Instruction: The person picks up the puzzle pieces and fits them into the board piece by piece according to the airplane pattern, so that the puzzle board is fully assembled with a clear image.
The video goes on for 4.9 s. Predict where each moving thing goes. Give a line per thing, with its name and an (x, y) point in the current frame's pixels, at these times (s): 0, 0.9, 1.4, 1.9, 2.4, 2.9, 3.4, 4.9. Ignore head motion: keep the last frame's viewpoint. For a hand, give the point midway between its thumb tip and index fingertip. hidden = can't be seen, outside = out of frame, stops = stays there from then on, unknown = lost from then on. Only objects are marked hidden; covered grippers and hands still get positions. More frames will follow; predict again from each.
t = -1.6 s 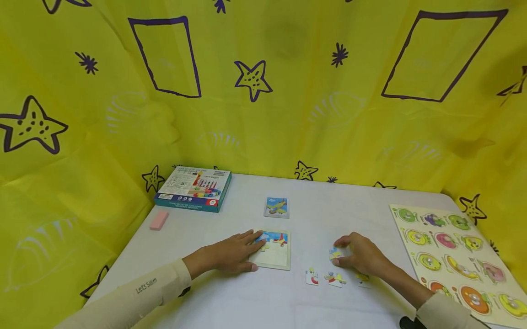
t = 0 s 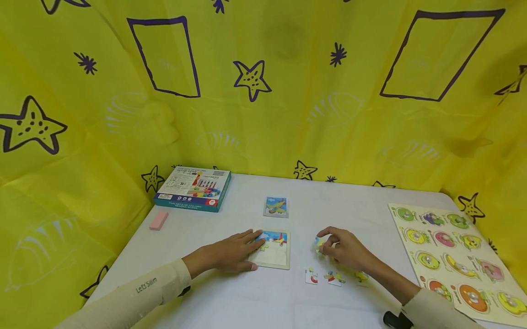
yellow and blue jigsaw piece: (319, 243) (303, 243) (291, 244) (276, 246) (269, 245) (270, 246) (270, 247) (274, 248)
right hand: (322, 244) (303, 245) (294, 244) (279, 247) (274, 246) (275, 246) (276, 248) (328, 240)

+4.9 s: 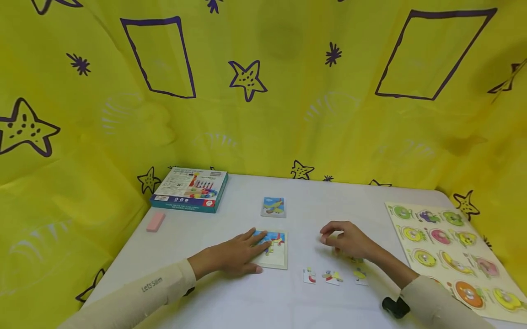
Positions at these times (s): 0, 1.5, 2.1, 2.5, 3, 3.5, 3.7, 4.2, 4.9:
blue jigsaw piece with airplane detail: (358, 260) (355, 256) (342, 253) (325, 249) (302, 251) (289, 248) (284, 248) stops
right hand: (325, 239) (362, 259) (350, 257) (329, 249) (307, 252) (296, 250) (291, 250) (285, 249) (285, 252)

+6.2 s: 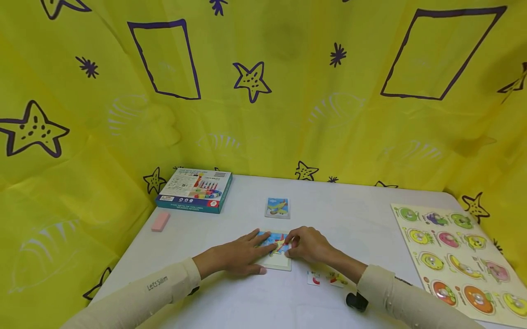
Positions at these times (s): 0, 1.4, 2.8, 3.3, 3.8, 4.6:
white jigsaw piece with red patch: (314, 278) (314, 278) (312, 278) (308, 276) (295, 272) (280, 262)
right hand: (289, 252) (304, 258) (316, 280) (314, 281) (299, 274) (283, 259)

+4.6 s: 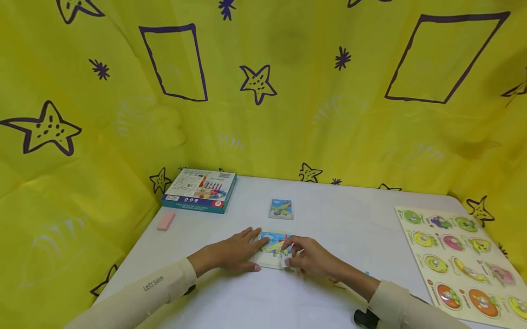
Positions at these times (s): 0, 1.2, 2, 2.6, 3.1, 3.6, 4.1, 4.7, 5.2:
white jigsaw piece with red patch: (283, 261) (267, 255) (265, 256) stops
right hand: (287, 259) (271, 256) (270, 257) (269, 257) (270, 257) (293, 258) (325, 263) (337, 265) (339, 268)

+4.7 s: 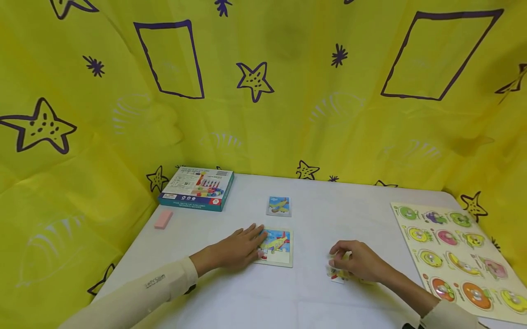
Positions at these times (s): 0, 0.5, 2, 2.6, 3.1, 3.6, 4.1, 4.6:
white, yellow and red jigsaw piece: (337, 273) (337, 273) (337, 273) (316, 261) (292, 249) (279, 251) (276, 253) (274, 254)
right hand: (334, 261) (336, 264) (340, 279) (318, 266) (295, 252) (281, 252) (277, 256) (280, 257)

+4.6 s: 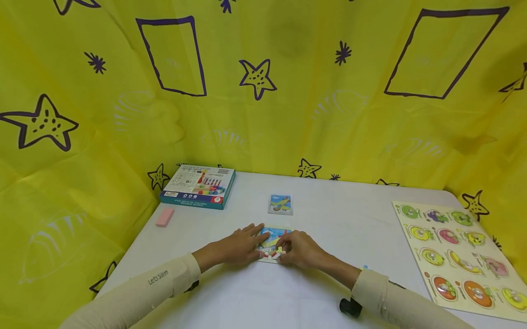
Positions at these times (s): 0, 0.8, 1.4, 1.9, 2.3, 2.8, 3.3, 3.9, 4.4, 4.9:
jigsaw piece with yellow wing tip: (366, 267) (366, 267) (366, 267) (366, 267) (366, 267) (366, 267) (368, 271) (370, 271) (363, 267) (328, 249)
right hand: (282, 256) (280, 257) (282, 255) (310, 253) (349, 258) (369, 271) (369, 274) (370, 275) (359, 273) (325, 252)

